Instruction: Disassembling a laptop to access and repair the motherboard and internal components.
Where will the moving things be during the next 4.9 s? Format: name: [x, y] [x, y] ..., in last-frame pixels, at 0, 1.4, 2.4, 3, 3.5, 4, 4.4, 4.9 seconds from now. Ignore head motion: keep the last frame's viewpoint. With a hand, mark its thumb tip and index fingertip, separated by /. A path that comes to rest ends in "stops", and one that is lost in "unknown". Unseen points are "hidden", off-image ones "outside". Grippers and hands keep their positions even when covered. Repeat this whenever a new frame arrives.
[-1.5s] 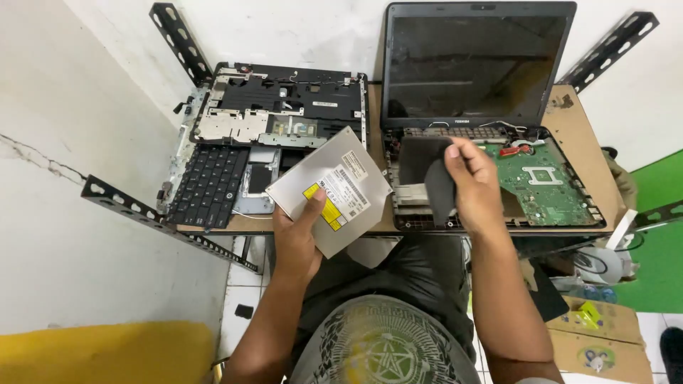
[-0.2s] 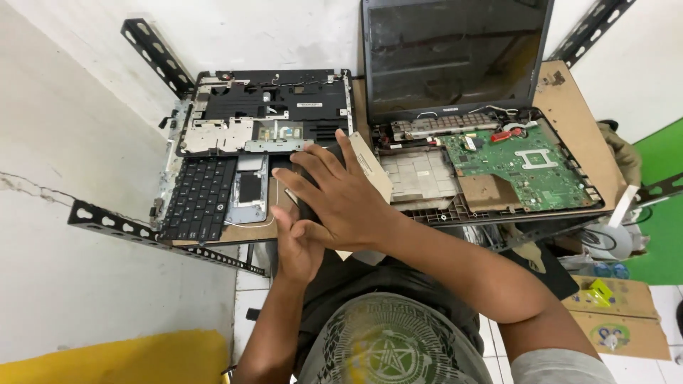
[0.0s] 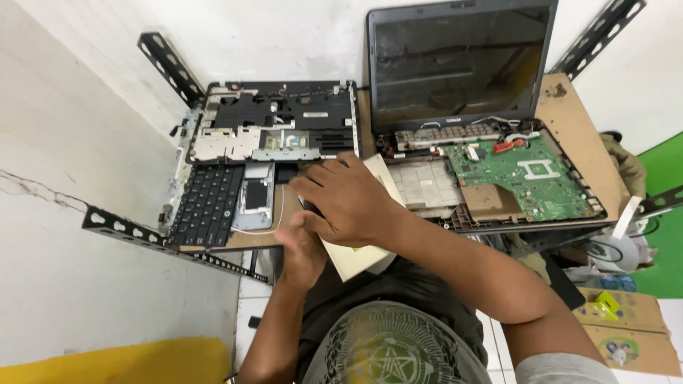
silver optical drive with yellow label: [357, 224] [330, 204] [355, 207] [311, 204] [315, 207] [333, 180] [328, 198] [344, 210]
dark gray cleaning cloth: [311, 192] [393, 162] [384, 179] [353, 212] [368, 244] [407, 231] [562, 170] [549, 181]
left hand: [287, 229]/[328, 194] [326, 222]/[317, 197] [340, 230]/[349, 208] [288, 204]/[300, 199] [287, 204]/[297, 192] [314, 211]/[308, 194] [306, 192]/[301, 186] [322, 194]/[315, 174]
right hand: [295, 225]/[291, 187] [398, 140]/[399, 166] [401, 150]/[385, 183] [366, 189]/[347, 206] [369, 208]/[364, 237] [411, 214]/[410, 232] [584, 151]/[581, 176] [572, 162]/[572, 190]

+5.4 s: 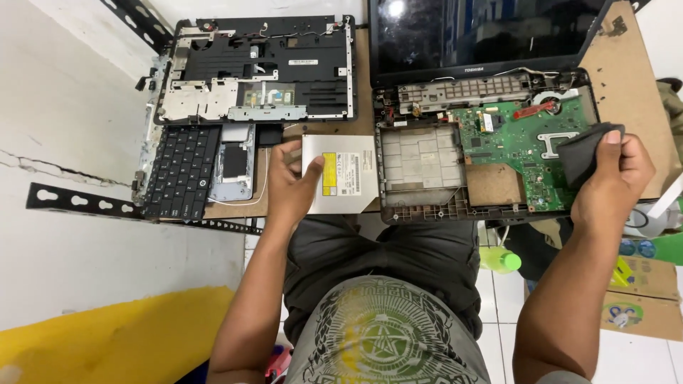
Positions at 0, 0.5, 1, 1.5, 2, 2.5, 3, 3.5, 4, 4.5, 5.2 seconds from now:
silver optical drive with yellow label: [339, 174] [341, 168] [340, 170] [339, 172] [355, 174] [381, 171] [400, 172] [399, 170] [399, 170] [396, 171] [414, 166]
dark gray cleaning cloth: [583, 153] [579, 155] [578, 156] [573, 157] [551, 160] [551, 159] [551, 156] [542, 157] [541, 157] [541, 159] [561, 156]
left hand: [320, 158]/[304, 146] [319, 151]/[305, 144] [317, 155]/[303, 146] [328, 169]/[300, 145] [352, 175]/[317, 147] [370, 177]/[345, 143] [379, 192]/[363, 158] [365, 189]/[354, 166] [357, 181]/[352, 165] [368, 183]/[359, 169] [386, 190]/[377, 166]
right hand: [616, 133]/[605, 161] [613, 134]/[602, 163] [610, 137]/[606, 170] [604, 137]/[594, 165] [575, 140]/[570, 163] [575, 140]/[568, 162] [577, 138]/[570, 162] [561, 140]/[565, 167] [558, 139]/[557, 163] [561, 140]/[561, 161] [586, 135]/[582, 144]

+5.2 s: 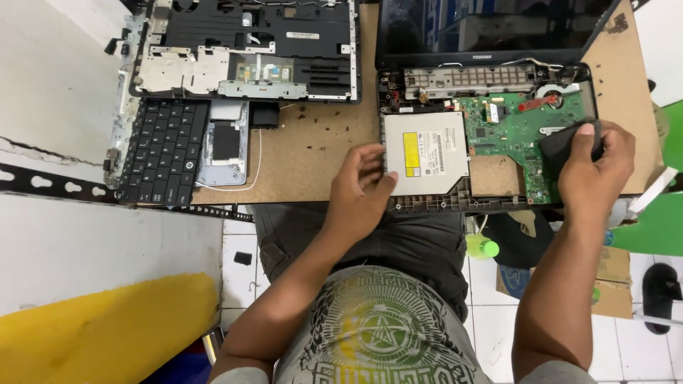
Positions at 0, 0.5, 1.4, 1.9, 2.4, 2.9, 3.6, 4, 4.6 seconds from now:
left hand: [394, 176]/[384, 151] [385, 167]/[379, 145] [463, 200]/[459, 155] [456, 189]/[458, 154] [457, 178]/[447, 134] [459, 178]/[451, 135] [460, 178]/[452, 134] [439, 167]/[435, 132] [396, 148]/[387, 120]
right hand: [591, 128]/[585, 137] [584, 129]/[581, 141] [582, 129]/[578, 145] [582, 130]/[580, 146] [584, 131]/[578, 144] [581, 131]/[579, 148] [582, 129]/[578, 150] [584, 130]/[582, 155] [586, 130]/[580, 150]

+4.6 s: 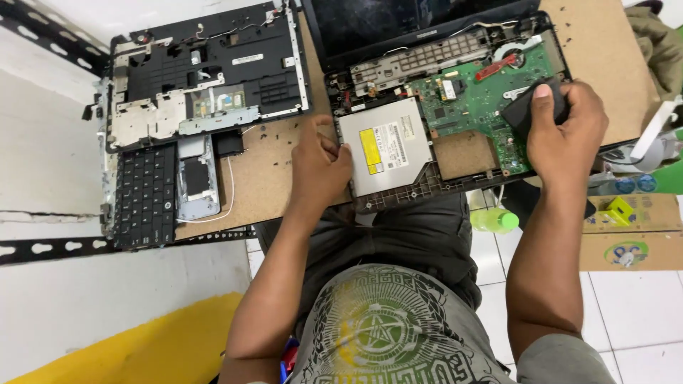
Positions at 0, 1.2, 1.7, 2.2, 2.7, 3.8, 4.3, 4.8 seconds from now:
silver optical drive with yellow label: [384, 146] [384, 146] [385, 145] [385, 145] [389, 140] [384, 144] [387, 140] [399, 129]
dark gray cleaning cloth: [525, 110] [523, 109] [521, 110] [522, 108] [544, 102] [577, 81] [567, 85] [567, 84]
left hand: [348, 148]/[334, 122] [333, 135]/[322, 120] [343, 127]/[326, 133] [341, 127]/[325, 137] [381, 162]/[346, 133] [370, 162]/[345, 136] [375, 170]/[354, 142] [412, 173]/[383, 116]
right hand: [544, 85]/[547, 107] [543, 88]/[551, 107] [544, 87]/[550, 106] [543, 86]/[551, 105] [563, 84]/[555, 95] [581, 63]/[568, 84] [568, 71]/[563, 91] [569, 68]/[559, 85]

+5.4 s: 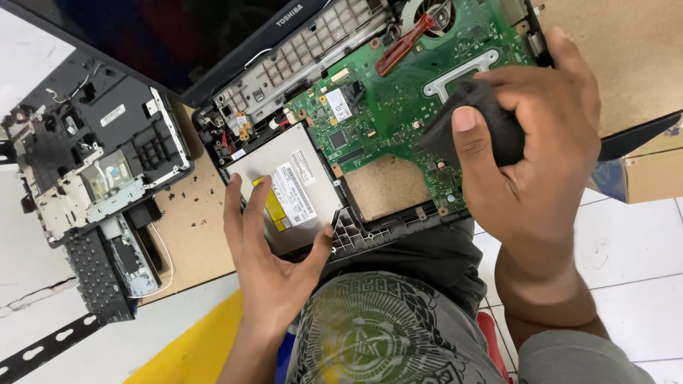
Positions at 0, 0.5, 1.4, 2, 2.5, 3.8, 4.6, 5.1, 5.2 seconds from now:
silver optical drive with yellow label: [286, 191] [284, 191] [286, 194] [283, 194] [287, 189] [286, 191] [286, 192] [233, 225] [212, 237]
dark gray cleaning cloth: [477, 125] [474, 125] [479, 130] [478, 131] [475, 131] [471, 131] [454, 131] [487, 109] [489, 106]
left hand: [326, 233]/[273, 183] [325, 223]/[260, 194] [330, 211]/[259, 168] [241, 230]/[225, 206] [252, 224]/[250, 214] [253, 224]/[241, 219] [238, 237]/[235, 205] [216, 262]/[218, 211] [200, 269]/[200, 220]
right hand: [463, 107]/[477, 117] [461, 108]/[474, 115] [466, 114]/[479, 120] [463, 118]/[471, 123] [469, 113]/[483, 115] [463, 117]/[482, 124] [451, 108]/[488, 107] [501, 69]/[514, 97] [499, 67]/[512, 93]

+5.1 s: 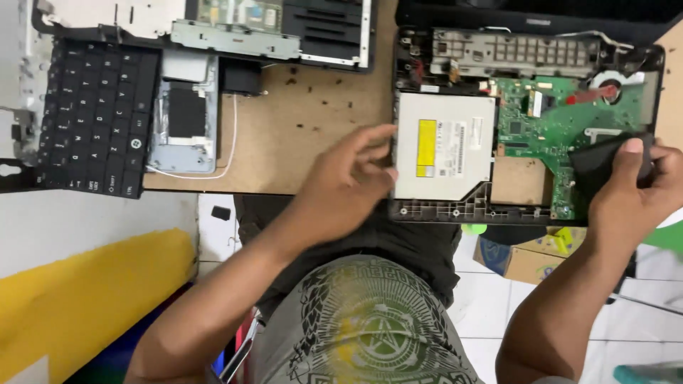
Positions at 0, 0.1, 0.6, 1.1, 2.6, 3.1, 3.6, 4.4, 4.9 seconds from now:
silver optical drive with yellow label: [445, 147] [437, 147] [393, 151] [376, 154] [398, 149] [438, 148] [444, 141] [451, 140] [451, 140]
dark gray cleaning cloth: [605, 165] [607, 164] [608, 159] [605, 159] [600, 157] [593, 155] [602, 153] [634, 173] [527, 157]
left hand: [398, 175]/[395, 127] [384, 173]/[389, 125] [357, 176]/[364, 130] [334, 170]/[357, 122] [348, 179]/[372, 126] [426, 176]/[442, 140] [489, 168]/[485, 118] [504, 168]/[496, 121] [501, 170]/[495, 121]
right hand: [637, 145]/[634, 165] [638, 143]/[631, 162] [632, 139]/[629, 157] [630, 138]/[625, 158] [626, 136]/[629, 151] [610, 137]/[619, 147] [619, 133]/[618, 144] [621, 149]/[635, 169] [512, 162]/[516, 150]

